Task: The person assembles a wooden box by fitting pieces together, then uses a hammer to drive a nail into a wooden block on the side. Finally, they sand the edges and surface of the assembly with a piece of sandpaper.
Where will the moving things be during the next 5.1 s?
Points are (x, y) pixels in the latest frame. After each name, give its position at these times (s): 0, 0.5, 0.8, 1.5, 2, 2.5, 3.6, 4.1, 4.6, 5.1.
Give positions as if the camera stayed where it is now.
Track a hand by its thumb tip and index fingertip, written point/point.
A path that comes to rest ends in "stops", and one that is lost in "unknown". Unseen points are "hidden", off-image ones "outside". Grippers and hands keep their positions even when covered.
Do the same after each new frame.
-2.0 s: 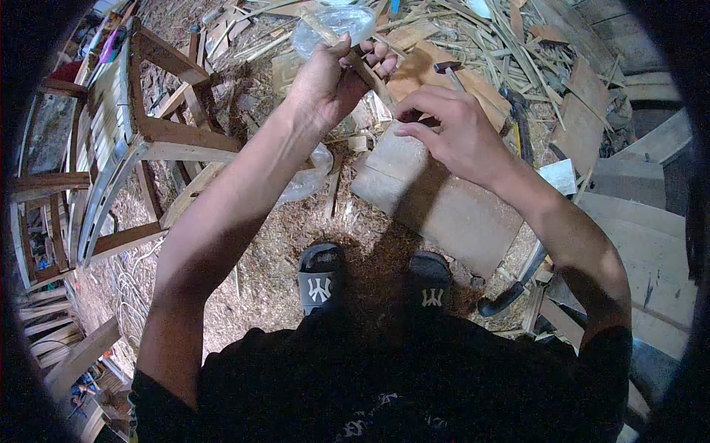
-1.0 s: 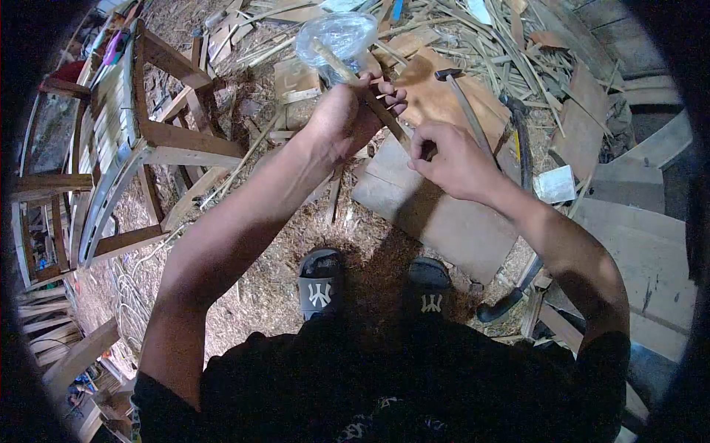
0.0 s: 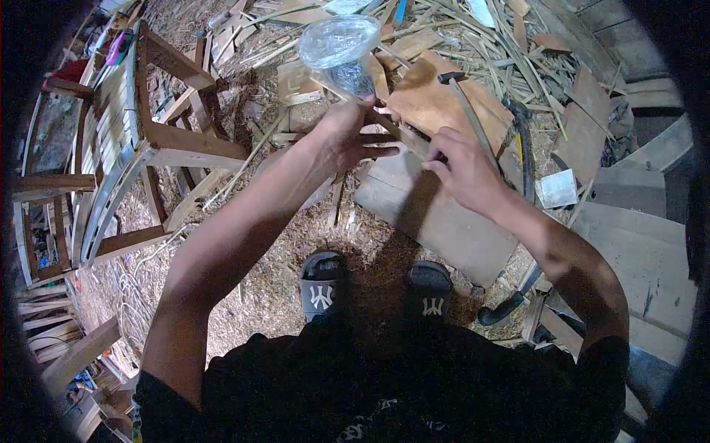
thin bamboo strip: (375, 115) (380, 121) (385, 132) (384, 136) (379, 143) (379, 142) (374, 144) (369, 139) (387, 128) (397, 138)
left hand: (369, 95)/(382, 106) (371, 101)/(384, 108) (378, 120)/(389, 117) (371, 117)/(382, 119) (380, 123)/(391, 123) (383, 122)/(392, 122) (380, 121)/(390, 131) (381, 122)/(389, 132) (399, 102)/(400, 113) (376, 101)/(382, 115)
right hand: (433, 159)/(438, 153) (442, 147)/(445, 142) (452, 156)/(448, 148) (449, 159)/(446, 151) (442, 193)/(443, 184) (439, 194)/(442, 184) (434, 198)/(432, 191) (434, 188)/(438, 184) (450, 159)/(458, 160) (473, 156)/(477, 159)

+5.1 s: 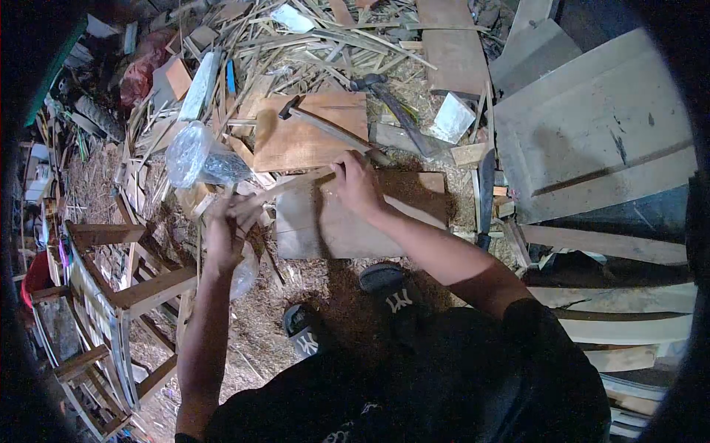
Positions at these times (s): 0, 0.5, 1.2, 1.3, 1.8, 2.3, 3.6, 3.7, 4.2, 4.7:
thin bamboo strip: (280, 189) (272, 193) (276, 193) (276, 193) (278, 198) (284, 206) (266, 202) stops
framed wooden panel: (311, 132) (311, 132) (311, 132) (311, 132) (311, 132) (311, 132) (311, 132) (311, 132) (320, 130) (290, 77)
short wooden block: (517, 244) (517, 244) (517, 244) (517, 244) (517, 244) (517, 244) (514, 235) (514, 233) (498, 197) (473, 191)
left hand: (226, 189)/(241, 192) (268, 212)/(269, 208) (274, 205)/(274, 209) (277, 201)/(274, 204) (274, 207)/(274, 206) (278, 212)/(274, 211) (263, 174)/(258, 164) (256, 153)/(253, 150) (275, 137)/(285, 143) (255, 99)/(241, 104)
right hand: (334, 163)/(340, 162) (321, 149)/(329, 144) (329, 165)/(329, 150) (332, 161)/(333, 150) (329, 167)/(332, 158) (331, 166)/(333, 161) (515, 245)/(525, 235) (517, 245)/(526, 233) (500, 197)/(497, 196) (472, 193)/(474, 189)

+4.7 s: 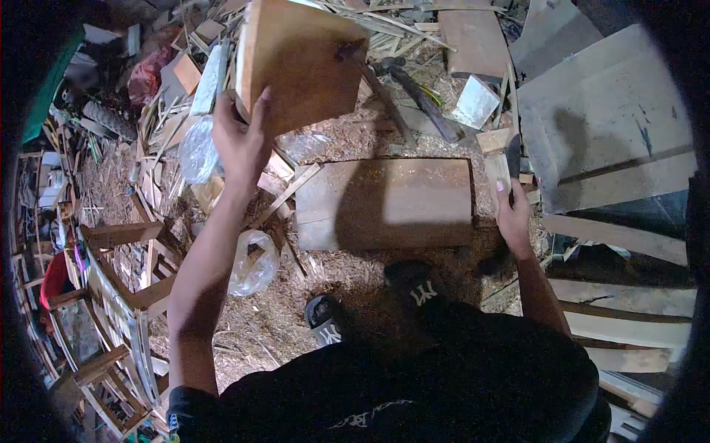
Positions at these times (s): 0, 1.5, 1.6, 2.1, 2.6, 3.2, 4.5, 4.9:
framed wooden panel: (302, 64) (329, 162) (334, 159) (338, 156) (318, 150) (310, 138) (309, 146) (309, 147)
short wooden block: (499, 179) (380, 213) (383, 208) (384, 206) (377, 207) (376, 192) (373, 197) (374, 199)
left hand: (265, 90)/(251, 96) (313, 218)/(311, 191) (325, 219)/(316, 189) (301, 181)/(289, 171) (281, 179)/(289, 177) (276, 165)/(282, 164) (277, 174)/(280, 171) (276, 175)/(281, 173)
right hand: (498, 182)/(500, 178) (376, 210)/(373, 182) (382, 206)/(380, 177) (386, 200)/(388, 170) (374, 205)/(375, 178) (378, 191)/(379, 166) (368, 194)/(370, 168) (371, 198)/(372, 172)

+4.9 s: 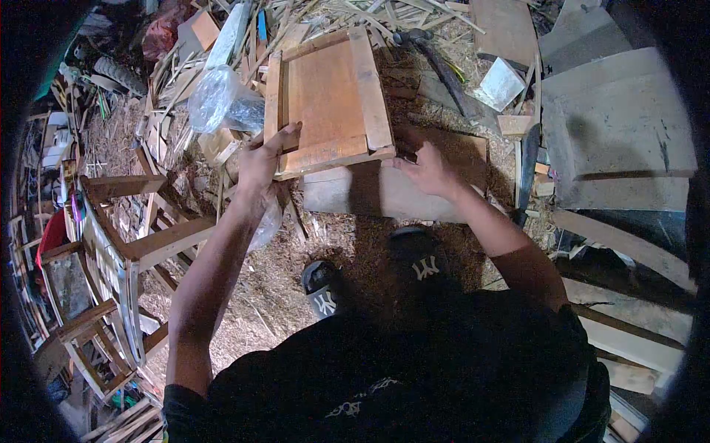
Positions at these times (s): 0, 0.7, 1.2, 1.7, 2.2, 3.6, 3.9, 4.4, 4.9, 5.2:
framed wooden panel: (326, 102) (328, 103) (327, 94) (329, 92) (326, 94) (331, 86) (329, 85) (325, 90) stops
right hand: (385, 161)/(389, 135) (387, 157)/(392, 134) (388, 161)/(393, 143) (408, 144)/(404, 123) (386, 161)/(393, 128) (393, 134)/(386, 127) stops

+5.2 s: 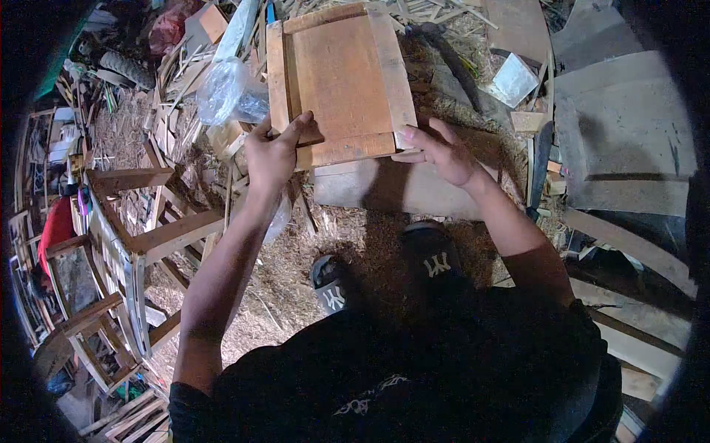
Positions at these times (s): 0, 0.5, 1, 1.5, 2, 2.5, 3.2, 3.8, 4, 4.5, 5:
left hand: (305, 115)/(302, 110) (301, 115)/(302, 110) (305, 114)/(301, 112) (307, 115)/(302, 111) (305, 116)/(301, 111) (303, 120)/(302, 116) (302, 112)/(303, 110) (303, 110)/(303, 108) (302, 112)/(302, 108) (301, 113)/(302, 111) (300, 112)/(286, 96)
right hand: (407, 129)/(397, 123) (406, 125)/(395, 119) (409, 125)/(393, 120) (407, 124)/(393, 117) (403, 128)/(388, 121) (416, 126)/(421, 103) (406, 126)/(393, 117) (407, 129)/(390, 126) stops

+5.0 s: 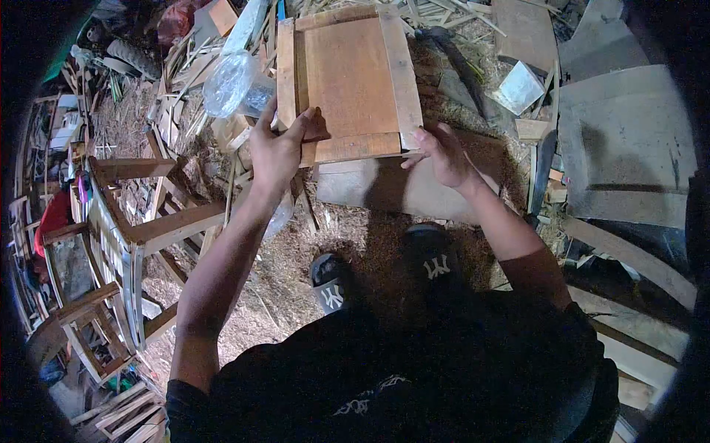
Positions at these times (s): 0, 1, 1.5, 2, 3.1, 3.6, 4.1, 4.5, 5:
left hand: (310, 108)/(296, 92) (305, 108)/(284, 86) (306, 108)/(283, 86) (304, 109)/(283, 87) (306, 109)/(283, 87) (303, 107)/(281, 79) (303, 108)/(283, 82) (299, 110)/(287, 86) (288, 98)/(301, 88)
right hand: (415, 129)/(402, 128) (419, 124)/(403, 115) (418, 126)/(427, 76) (415, 127)/(412, 81) (419, 129)/(415, 82) (416, 121)/(397, 82) (415, 127)/(410, 81) (392, 159)/(404, 93) (402, 159)/(411, 82)

